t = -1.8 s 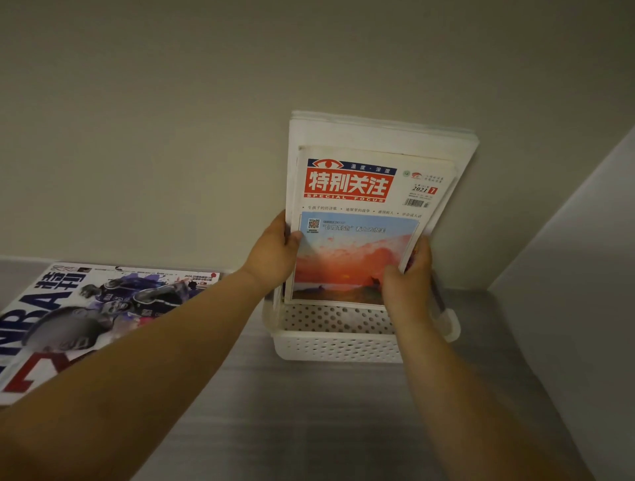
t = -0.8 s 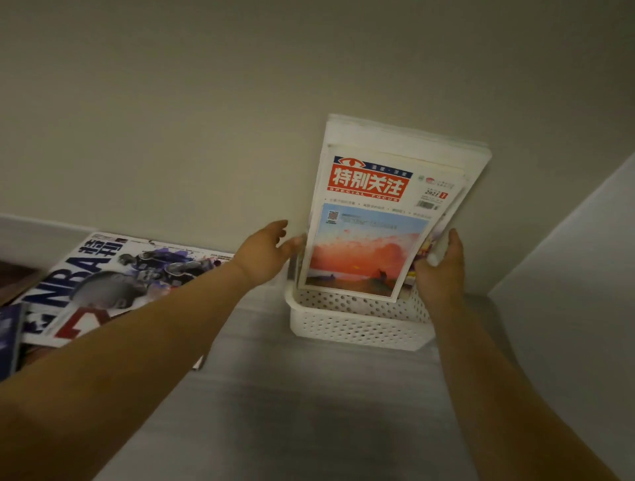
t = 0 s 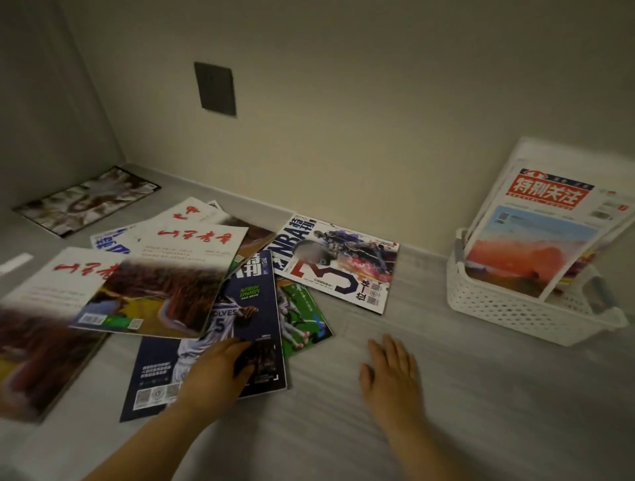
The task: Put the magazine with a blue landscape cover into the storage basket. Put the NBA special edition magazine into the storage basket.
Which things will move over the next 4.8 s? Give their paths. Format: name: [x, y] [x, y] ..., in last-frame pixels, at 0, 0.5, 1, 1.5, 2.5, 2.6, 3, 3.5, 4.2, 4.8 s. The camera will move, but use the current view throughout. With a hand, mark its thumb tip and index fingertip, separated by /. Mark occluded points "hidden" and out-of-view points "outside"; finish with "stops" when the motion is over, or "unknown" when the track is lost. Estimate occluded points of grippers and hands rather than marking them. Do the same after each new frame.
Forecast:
white NBA magazine with a large 3: [334, 261] [334, 261] [333, 254] [373, 309] [364, 368] [369, 361] [432, 330] [564, 179] [539, 227] [534, 241]
left hand: [253, 358]/[250, 333] [312, 296]/[324, 278] [320, 283]/[329, 273] [341, 327]/[361, 321] [317, 388]/[325, 356] [319, 381]/[330, 350] [374, 355]/[392, 327] [496, 186]/[497, 175] [489, 227]/[486, 221] [482, 226]/[470, 206]
right hand: [362, 354]/[370, 327] [359, 353]/[369, 326] [350, 385]/[364, 362] [404, 394]/[432, 345] [398, 473]/[414, 412] [430, 442]/[454, 393] [517, 375]/[501, 361] outside [602, 257]/[594, 252] [594, 254]/[601, 241]

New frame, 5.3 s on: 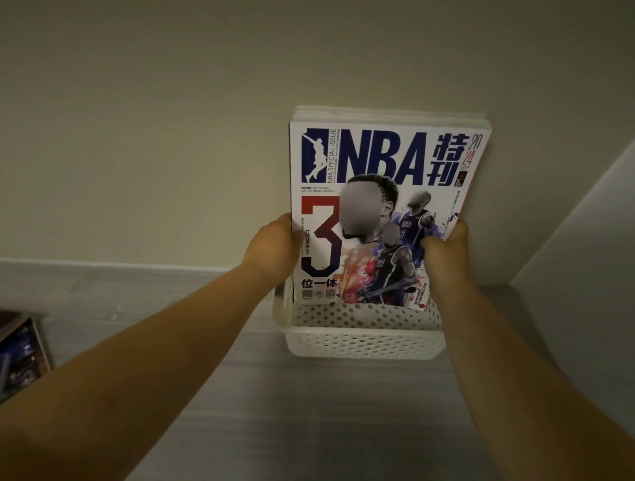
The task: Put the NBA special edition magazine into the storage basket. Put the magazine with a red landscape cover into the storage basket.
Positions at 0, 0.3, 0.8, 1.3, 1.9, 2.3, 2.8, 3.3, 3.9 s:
white NBA magazine with a large 3: [375, 218] [380, 217] [375, 227] [343, 244] stops
magazine with red landscape cover: outside outside outside outside outside outside [82, 451] [113, 428] [159, 378]
left hand: [298, 225]/[298, 224] [300, 224]/[300, 221] [203, 321]/[209, 294] outside outside outside outside outside outside
right hand: [424, 240]/[443, 211] [416, 242]/[442, 216] [413, 273]/[432, 237] outside/[129, 440] outside/[98, 471] outside/[94, 472] outside/[108, 475] outside outside/[116, 476]

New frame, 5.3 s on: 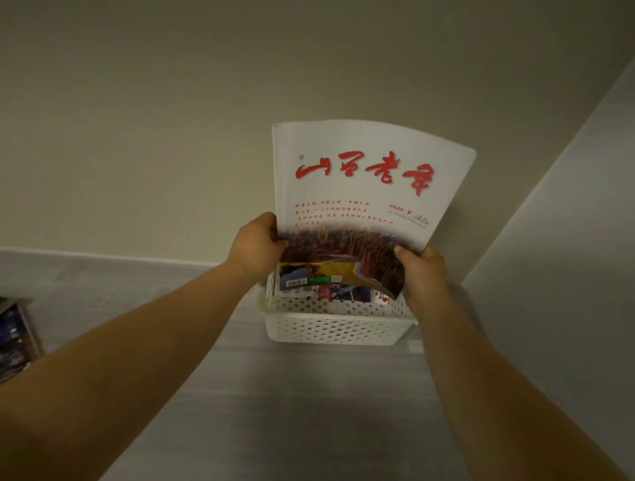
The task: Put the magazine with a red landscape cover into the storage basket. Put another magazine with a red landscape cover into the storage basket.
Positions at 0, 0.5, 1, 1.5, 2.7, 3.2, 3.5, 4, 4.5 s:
magazine with red landscape cover: [359, 213] [351, 221] [350, 219] [353, 228] stops
left hand: [281, 239]/[280, 228] [284, 237]/[277, 209] [288, 234]/[282, 212] [213, 286]/[212, 265] outside outside outside outside outside
right hand: [392, 247]/[392, 236] [393, 244]/[414, 224] [385, 245]/[399, 222] [386, 266]/[398, 240] outside/[50, 461] outside/[42, 466] outside/[46, 462] outside outside

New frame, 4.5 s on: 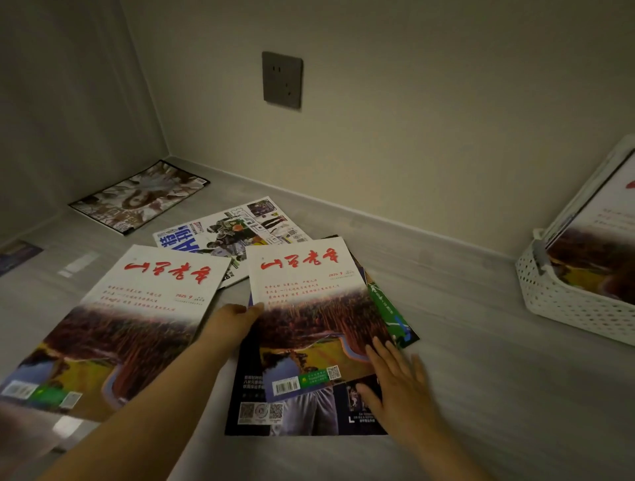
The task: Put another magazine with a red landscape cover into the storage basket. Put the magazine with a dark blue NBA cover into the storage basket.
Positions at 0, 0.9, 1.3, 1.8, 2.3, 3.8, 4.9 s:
second magazine with red landscape cover: [313, 312] [314, 341] [460, 283] outside outside outside outside
dark blue NBA magazine: [303, 407] [303, 407] [303, 407] [303, 407] hidden hidden [353, 377]
left hand: [260, 303]/[254, 315] [278, 297]/[281, 293] [439, 261]/[467, 264] [603, 203]/[607, 188] [590, 226]/[580, 221] [603, 212]/[574, 203] [289, 362]/[272, 340]
right hand: [355, 377]/[366, 337] [409, 354]/[416, 328] [535, 310]/[540, 289] outside outside outside [395, 360]/[409, 329]

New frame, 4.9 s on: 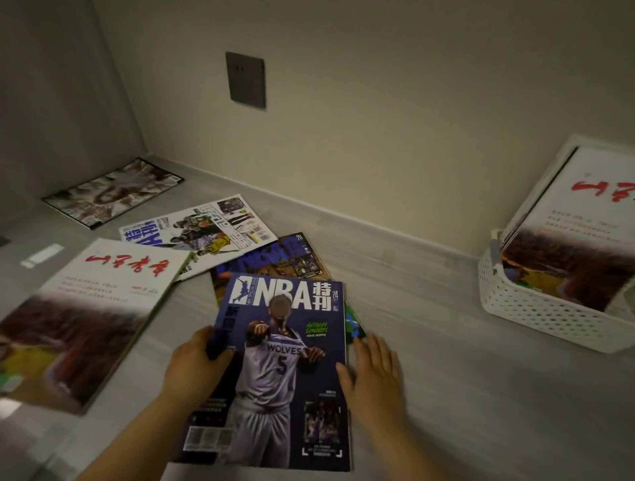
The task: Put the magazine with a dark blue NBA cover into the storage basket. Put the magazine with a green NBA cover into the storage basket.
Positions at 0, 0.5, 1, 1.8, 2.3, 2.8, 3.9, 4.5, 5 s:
dark blue NBA magazine: [278, 367] [276, 366] [344, 297] outside outside [591, 238] stops
green and brown NBA magazine: [278, 266] [278, 266] [278, 266] [278, 266] [278, 266] [278, 266] [278, 266] [278, 266] [298, 310]
left hand: [230, 353]/[217, 332] [228, 333]/[240, 314] [282, 278]/[302, 253] [553, 190]/[567, 174] [574, 195]/[578, 185] [526, 224]/[524, 222] [328, 296]/[333, 293] [241, 302]/[227, 281] [240, 278]/[243, 273]
right hand: [337, 354]/[357, 325] [338, 355]/[356, 325] [385, 318]/[387, 305] outside outside outside [473, 320]/[475, 302] [367, 341]/[377, 318] [366, 341]/[383, 314]

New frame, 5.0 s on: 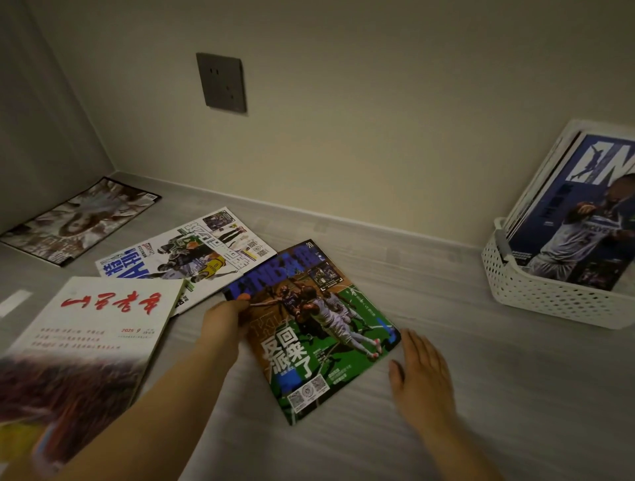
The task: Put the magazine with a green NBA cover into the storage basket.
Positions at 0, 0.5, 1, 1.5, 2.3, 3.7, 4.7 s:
green and brown NBA magazine: [308, 325] [316, 321] [343, 324] [419, 306] outside [588, 221] [619, 215]
left hand: [248, 305]/[250, 299] [250, 318]/[255, 315] [291, 327]/[298, 330] [400, 329]/[413, 316] [590, 189]/[590, 181] [547, 225]/[540, 195] [423, 273]/[425, 270]
right hand: [390, 353]/[401, 322] [385, 321]/[398, 300] [430, 333]/[432, 346] [511, 341]/[517, 327] outside [629, 232]/outside [557, 286]/[565, 261]

